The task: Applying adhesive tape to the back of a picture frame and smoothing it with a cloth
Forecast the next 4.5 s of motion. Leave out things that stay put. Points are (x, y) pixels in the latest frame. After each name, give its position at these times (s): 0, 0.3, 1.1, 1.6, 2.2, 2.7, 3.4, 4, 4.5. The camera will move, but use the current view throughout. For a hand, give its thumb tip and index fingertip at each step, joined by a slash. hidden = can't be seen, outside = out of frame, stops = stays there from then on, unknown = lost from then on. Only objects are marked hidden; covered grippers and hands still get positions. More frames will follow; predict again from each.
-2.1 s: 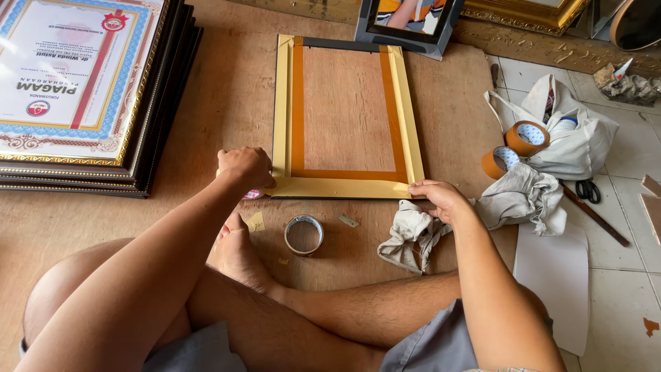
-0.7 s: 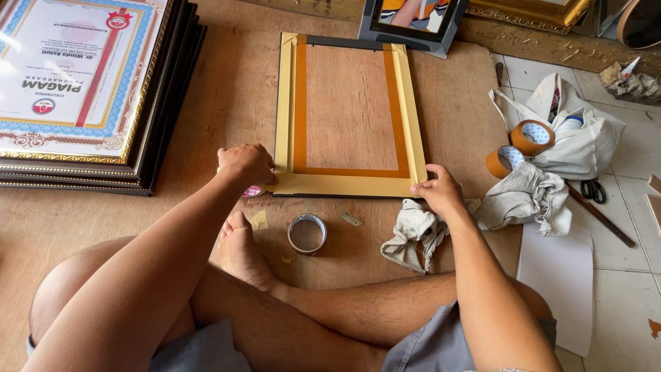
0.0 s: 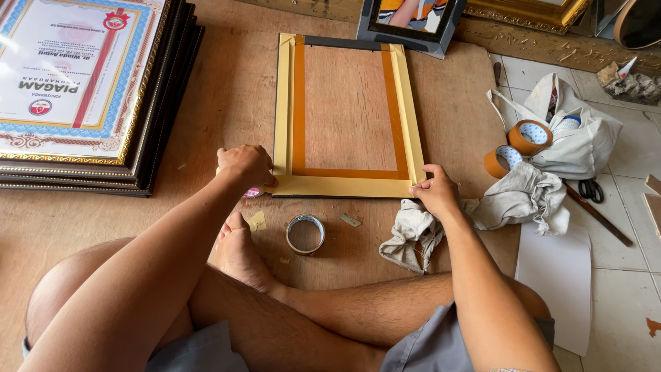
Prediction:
right hand: (413, 191)/(423, 169) (411, 195)/(421, 169) (413, 178)/(413, 179) (413, 189)/(412, 177) (409, 193)/(424, 165) (410, 192)/(425, 165) (412, 196)/(423, 168) (412, 196)/(422, 170) (397, 233)/(395, 219)

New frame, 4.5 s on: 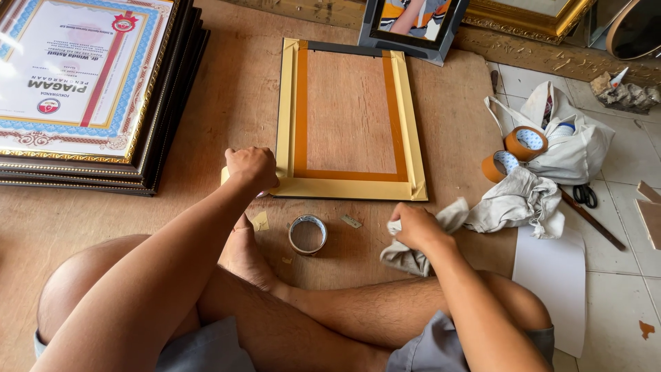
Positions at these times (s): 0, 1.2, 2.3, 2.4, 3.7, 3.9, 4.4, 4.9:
tan tape roll with pink core: (246, 183) (248, 183) (250, 184) (249, 185) (252, 185) (253, 185) (253, 184) (270, 190)
small off-white cloth: (415, 243) (406, 220) (401, 215) (416, 213) (341, 192) (340, 190) (342, 191) (397, 207)
left hand: (275, 178)/(265, 170) (274, 175)/(273, 176) (276, 176)/(275, 177) (275, 176)/(274, 177) (278, 183)/(270, 172) (278, 183)/(271, 173) (276, 179)/(269, 172) (305, 190)/(288, 178)
right hand: (396, 234)/(394, 221) (403, 222)/(396, 194) (391, 216)/(387, 189) (412, 210)/(407, 188) (313, 208)/(297, 199) (312, 210)/(298, 204) (307, 201)/(289, 188) (375, 215)/(381, 183)

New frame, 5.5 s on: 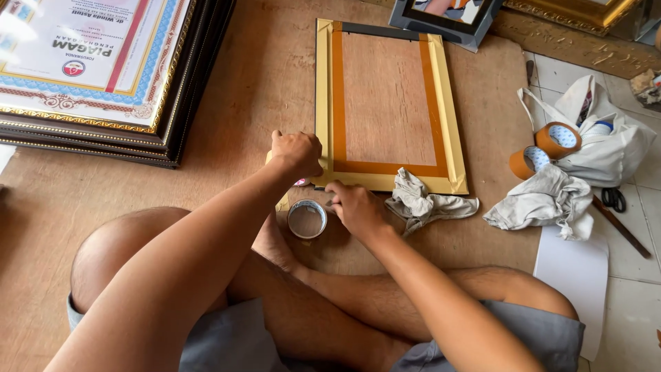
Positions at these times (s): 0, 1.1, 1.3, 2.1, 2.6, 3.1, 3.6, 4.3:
tan tape roll with pink core: (289, 170) (308, 173) (310, 173) (308, 174) (306, 174) (305, 175) (298, 142) (253, 137)
small metal cutter blade: (330, 206) (337, 170) (337, 170) (338, 178) (341, 186) (342, 192) (335, 204) (338, 219)
left hand: (319, 168)/(318, 159) (332, 156)/(331, 150) (331, 155)/(330, 149) (330, 153)/(328, 147) (329, 155)/(327, 146) (329, 156)/(325, 146) (314, 126)/(309, 119) (279, 138)/(271, 130)
right hand: (334, 208)/(327, 194) (343, 175)/(342, 169) (345, 176)/(342, 170) (345, 178)/(341, 173) (346, 179)/(343, 174) (343, 185)/(343, 182) (340, 201)/(337, 198) (332, 191)/(342, 180)

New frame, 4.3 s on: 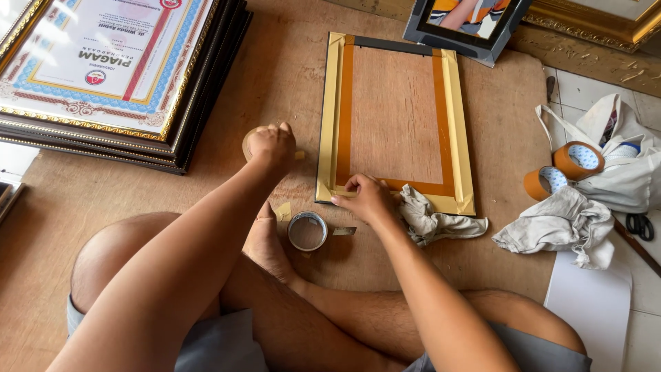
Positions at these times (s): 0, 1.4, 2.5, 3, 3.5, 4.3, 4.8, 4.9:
small off-white cloth: (431, 219) (393, 222) (398, 225) (454, 225) (458, 233) (393, 222) (428, 262) (429, 251)
left hand: (288, 147)/(281, 139) (296, 209)/(309, 198) (311, 218)/(310, 201) (318, 221)/(309, 205) (317, 221)/(308, 205) (311, 221)/(310, 196) (310, 220)/(320, 195) (315, 217)/(317, 197)
right hand: (337, 203)/(348, 192) (350, 209)/(344, 191) (382, 221)/(372, 198) (421, 232)/(428, 205) (427, 237)/(453, 212) (363, 232)/(344, 201) (413, 233)/(425, 232) (413, 217)/(425, 231)

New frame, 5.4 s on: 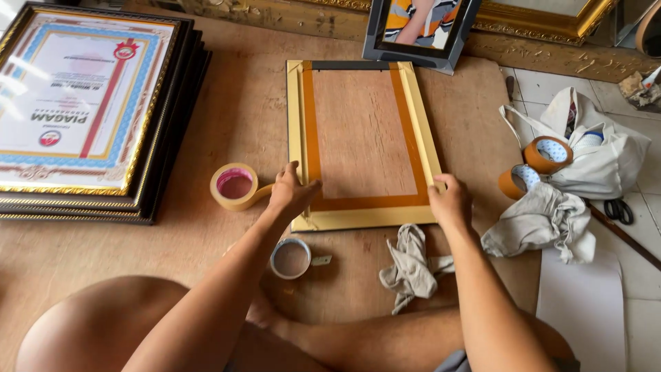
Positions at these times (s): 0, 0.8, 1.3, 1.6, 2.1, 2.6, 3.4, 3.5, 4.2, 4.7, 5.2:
picture frame with taped plywood back: (360, 141) (370, 120) (420, 23) outside outside (381, 48) (367, 142) (368, 142) (378, 148) stops
thin brown tape roll: (290, 258) (290, 258) (290, 258) (290, 258) (290, 258) (290, 258) (290, 258) (290, 258) (290, 258) (290, 258) (349, 233)
left hand: (319, 183)/(298, 165) (302, 144)/(295, 155) (302, 21)/(257, 39) outside unknown
right hand: (429, 188)/(434, 178) (452, 168)/(444, 177) outside unknown

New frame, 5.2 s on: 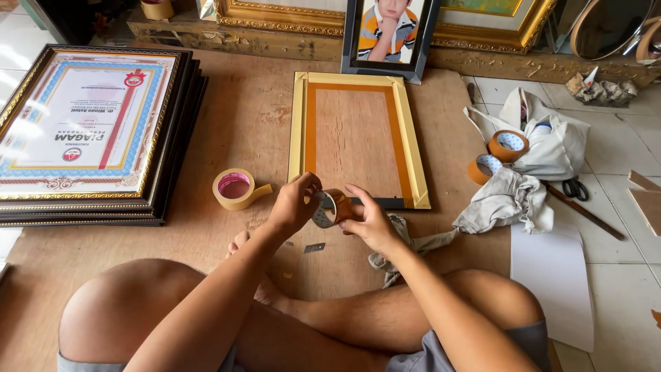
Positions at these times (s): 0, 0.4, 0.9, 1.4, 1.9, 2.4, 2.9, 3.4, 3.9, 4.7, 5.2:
thin brown tape roll: (332, 208) (346, 187) (340, 181) (339, 183) (341, 185) (340, 187) (339, 186) (340, 188) stops
left hand: (317, 198)/(319, 187) (343, 216)/(339, 202) (333, 198)/(338, 197) (330, 200)/(336, 199) (331, 200)/(338, 199) (329, 202)/(337, 201) (329, 202)/(337, 200) (327, 202)/(336, 202) (327, 203)/(336, 204) (326, 205)/(335, 203) (330, 208)/(334, 207)
right hand: (340, 226)/(346, 186) (354, 201)/(357, 171) (370, 193)/(365, 172) (366, 196)/(359, 184) (362, 193)/(361, 184) (362, 192)/(360, 186) (360, 194)/(361, 186) (363, 196)/(361, 190) (359, 196)/(361, 188) (355, 200)/(354, 192) (355, 197)/(356, 197)

